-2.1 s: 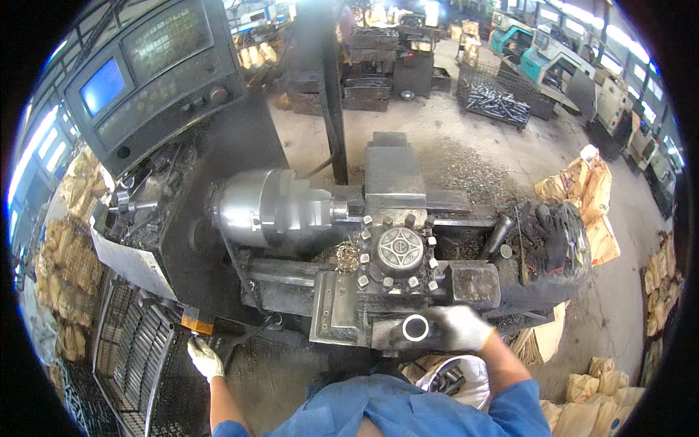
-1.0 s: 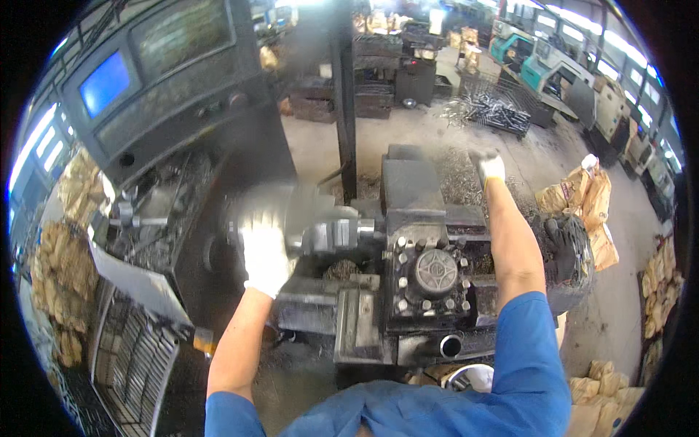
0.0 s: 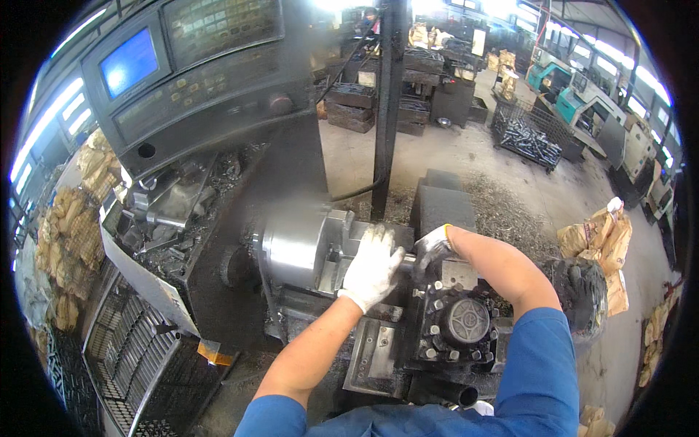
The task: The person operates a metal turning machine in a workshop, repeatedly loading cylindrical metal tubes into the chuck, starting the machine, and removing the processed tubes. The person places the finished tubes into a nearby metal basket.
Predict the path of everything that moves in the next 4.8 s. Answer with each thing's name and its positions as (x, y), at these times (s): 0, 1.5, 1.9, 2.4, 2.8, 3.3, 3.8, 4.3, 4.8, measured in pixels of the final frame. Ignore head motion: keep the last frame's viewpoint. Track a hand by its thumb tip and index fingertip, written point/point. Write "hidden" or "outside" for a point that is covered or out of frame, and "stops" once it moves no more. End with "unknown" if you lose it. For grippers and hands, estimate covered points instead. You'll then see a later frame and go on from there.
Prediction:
steel tube: (450, 393) (450, 393) (456, 386) (418, 258) (404, 261) (395, 262) (395, 262) (395, 262) hidden
left hand: (392, 277)/(399, 248) (384, 267)/(392, 237) (371, 292)/(380, 267) (224, 361)/(233, 358) (198, 363)/(211, 363) (207, 362)/(203, 358) (252, 164)/(228, 126) (315, 354)/(305, 347) outside
right hand: (411, 279)/(407, 271) (506, 414)/(516, 411) (449, 390)/(466, 363) (452, 269)/(452, 260) (421, 273)/(416, 260) (486, 268)/(494, 239) (487, 348)/(491, 343) (410, 339)/(409, 332) (371, 385)/(371, 383)

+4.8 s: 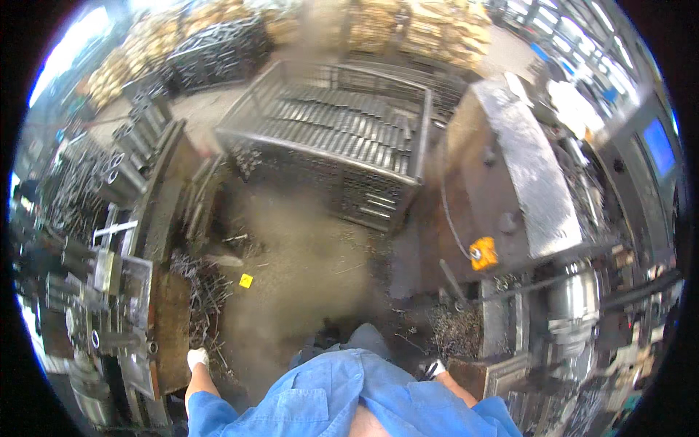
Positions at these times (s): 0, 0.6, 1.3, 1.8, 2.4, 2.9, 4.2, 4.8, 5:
steel tube: hidden hidden (77, 354) (77, 354) (77, 354) (74, 357) (98, 343) (97, 344) (99, 321)
left hand: (204, 351)/(205, 356) (242, 404)/(244, 405) outside outside outside (267, 423)/(267, 420) (143, 397)/(138, 397) (95, 354)/(87, 350) (90, 352)/(88, 353)
right hand: (417, 368)/(417, 367) (352, 257)/(353, 256) (320, 273)/(321, 270) (246, 236)/(250, 239) (79, 338)/(63, 331) (74, 358)/(73, 356) (103, 328)/(102, 326) (103, 339)/(101, 335) (108, 292)/(106, 293)

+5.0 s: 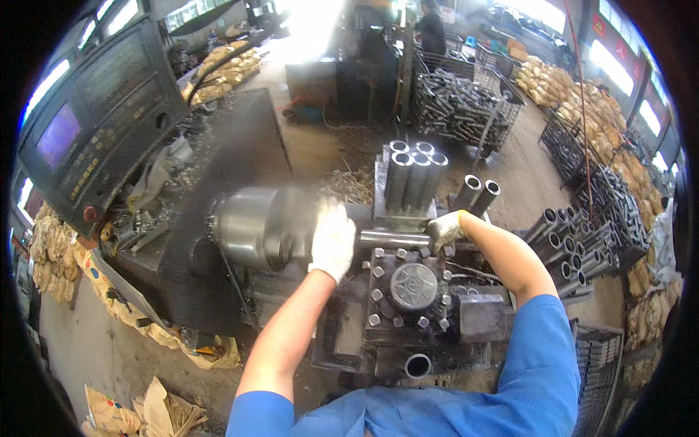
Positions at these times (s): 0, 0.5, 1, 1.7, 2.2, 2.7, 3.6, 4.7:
steel tube: (393, 238) (411, 244) (411, 244) (411, 244) (411, 244) (413, 238) (415, 230) (463, 389)
steel tube: (413, 367) (413, 367) (389, 341) (374, 218) (378, 209) (370, 239) (352, 237) (352, 237)
left hand: (351, 230)/(345, 219) (400, 384)/(396, 349) (416, 353)/(402, 322) (335, 280)/(317, 250) (342, 253)/(328, 228) (204, 359)/(212, 359) (186, 357)/(184, 359) (228, 321)/(211, 299)
right hand: (434, 256)/(431, 249) (466, 239)/(468, 229) (424, 299)/(396, 275) (418, 229)/(423, 209) (412, 230)/(414, 210) (396, 251)/(393, 242) (439, 240)/(438, 231) (444, 403)/(449, 375)

